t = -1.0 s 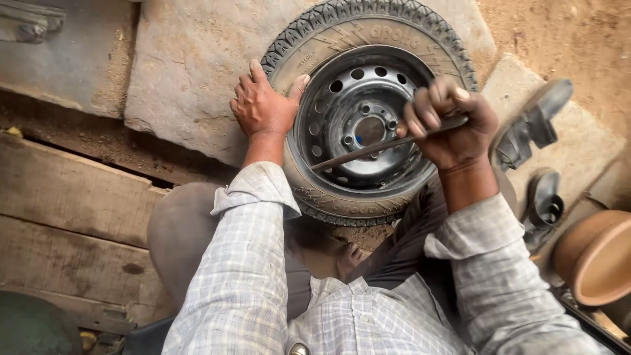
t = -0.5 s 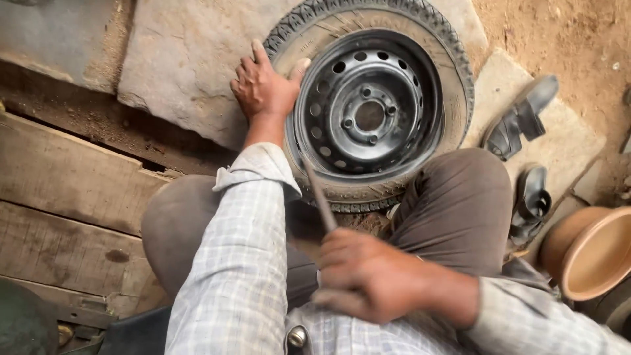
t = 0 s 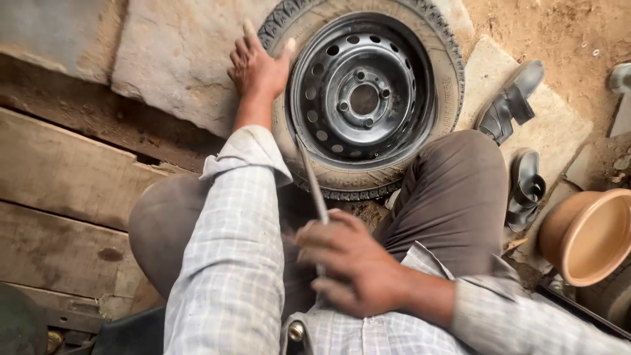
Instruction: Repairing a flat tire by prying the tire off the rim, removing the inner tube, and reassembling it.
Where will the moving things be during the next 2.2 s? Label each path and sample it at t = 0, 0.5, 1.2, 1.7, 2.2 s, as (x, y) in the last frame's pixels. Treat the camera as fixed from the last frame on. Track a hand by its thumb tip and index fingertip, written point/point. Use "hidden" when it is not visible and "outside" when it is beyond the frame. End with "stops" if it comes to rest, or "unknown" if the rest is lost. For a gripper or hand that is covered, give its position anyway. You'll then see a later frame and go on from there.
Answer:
metal tire lever: (319, 202) (321, 189) (348, 151) (386, 112) (371, 103)
car tire on black steel rim: (361, 91) (356, 73) (361, 65) (362, 72) (363, 73)
left hand: (292, 43)/(242, 22) (259, 49)/(242, 96) (284, 34)/(232, 21) (285, 39)/(239, 19) (286, 41)/(239, 20)
right hand: (314, 293)/(306, 266) (328, 239)/(332, 211) (372, 189)/(373, 177) (411, 110)/(431, 111) (394, 101)/(406, 85)

